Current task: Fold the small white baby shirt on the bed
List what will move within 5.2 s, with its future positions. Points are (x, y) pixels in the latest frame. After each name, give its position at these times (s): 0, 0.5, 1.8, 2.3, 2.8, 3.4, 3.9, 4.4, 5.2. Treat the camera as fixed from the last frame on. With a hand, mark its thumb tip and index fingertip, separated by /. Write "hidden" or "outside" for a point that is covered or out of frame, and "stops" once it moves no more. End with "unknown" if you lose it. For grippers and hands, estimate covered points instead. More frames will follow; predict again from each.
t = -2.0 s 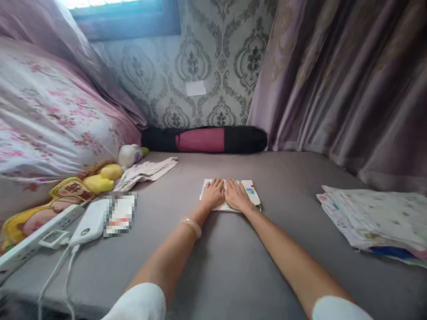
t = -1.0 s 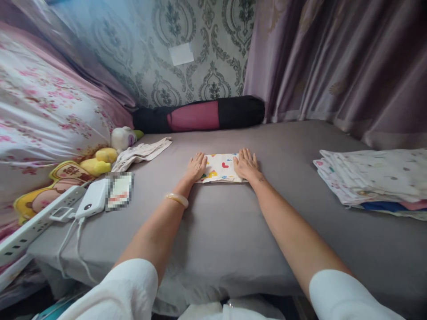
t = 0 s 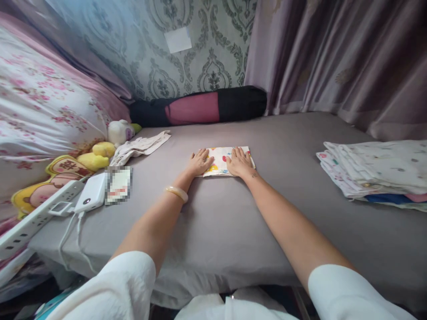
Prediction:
left hand: (213, 158)/(209, 151) (219, 154)/(222, 150) (214, 165)/(214, 158) (216, 167)/(214, 159) unknown
right hand: (227, 157)/(234, 149) (221, 155)/(221, 149) (220, 159)/(221, 150) (221, 161)/(222, 152) (227, 160)/(230, 152) (232, 159)/(239, 151) (248, 151)/(246, 151) (246, 157)/(246, 160) (250, 155)/(251, 156)

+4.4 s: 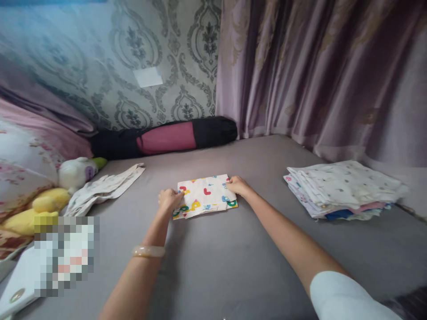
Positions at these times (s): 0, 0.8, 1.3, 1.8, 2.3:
folded white garment with colorful print: (204, 196) (204, 194) (254, 180) (328, 168) (352, 170)
left hand: (183, 192)/(179, 197) (185, 185)/(179, 189) (230, 170)/(226, 175) (296, 169)/(293, 173) (321, 173)/(321, 177)
right hand: (226, 185)/(226, 188) (230, 186)/(231, 187) (280, 169)/(284, 172) (367, 157)/(366, 160) (387, 163)/(388, 166)

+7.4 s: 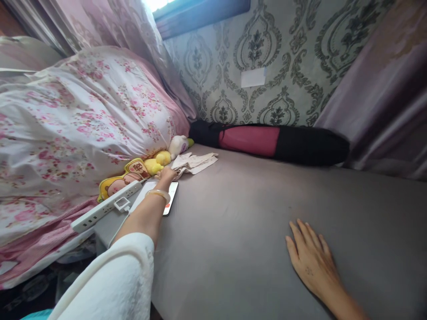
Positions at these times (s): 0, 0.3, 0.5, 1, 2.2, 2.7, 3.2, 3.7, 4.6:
small white long-sleeved baby shirt: (193, 163) (197, 161) (199, 160) (239, 173) (290, 203) (292, 210) (309, 233) (306, 238) (345, 286)
right hand: (290, 239)/(291, 224) (290, 238)/(291, 224) (290, 238)/(290, 223) (290, 239)/(289, 224) (307, 239)/(312, 214) (336, 234)/(337, 231) (372, 228)/(355, 223) (347, 241)/(337, 238) unknown

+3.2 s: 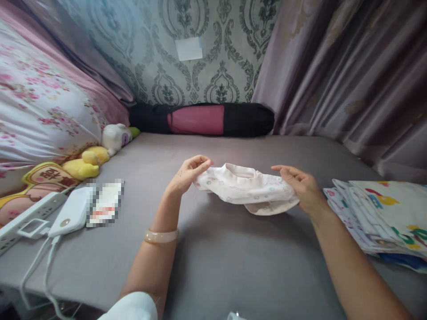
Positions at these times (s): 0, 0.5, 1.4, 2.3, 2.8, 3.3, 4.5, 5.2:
small white long-sleeved baby shirt: (244, 188) (243, 192) (242, 214) (232, 128) (227, 133) (222, 150) (231, 142) (220, 217)
left hand: (211, 163)/(212, 165) (215, 175)/(214, 173) (154, 115)/(154, 111) (185, 95)/(178, 100) (180, 94)/(170, 89) (187, 101)/(180, 98) (173, 89)/(175, 95) (168, 128)/(166, 134)
right hand: (279, 171)/(273, 170) (267, 185)/(264, 186) (356, 121)/(321, 117) (282, 86)/(295, 92) unknown

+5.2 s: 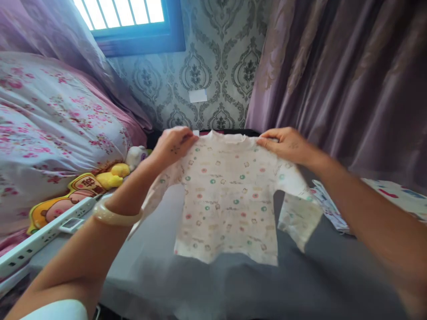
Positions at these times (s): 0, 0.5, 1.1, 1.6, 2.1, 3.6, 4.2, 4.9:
small white long-sleeved baby shirt: (229, 196) (229, 216) (226, 203) (225, 206) (225, 205) (223, 197) stops
left hand: (197, 139)/(194, 143) (209, 171)/(206, 174) (210, 165)/(207, 167) (216, 169)/(213, 170) (215, 168)/(212, 169) (194, 173)/(196, 172) (203, 177)/(205, 176) (200, 177)/(201, 174)
right hand: (256, 141)/(256, 145) (245, 173)/(245, 175) (239, 169)/(240, 172) (231, 170)/(233, 170) (232, 169)/(235, 169) (260, 176)/(258, 178) (275, 174)/(275, 175) unknown

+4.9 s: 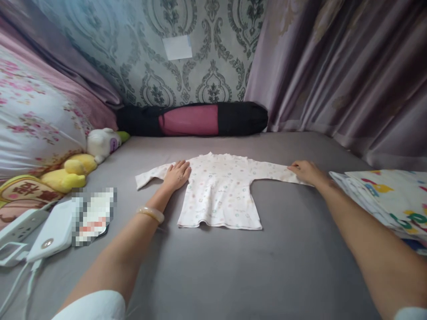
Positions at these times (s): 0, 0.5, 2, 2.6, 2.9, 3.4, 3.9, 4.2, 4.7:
left hand: (189, 168)/(190, 164) (183, 184)/(179, 188) (190, 179)/(187, 177) (196, 183)/(198, 178) (219, 188)/(217, 180) (214, 182)/(211, 175) (218, 164)/(211, 157) (218, 164)/(213, 156) (224, 169)/(225, 163)

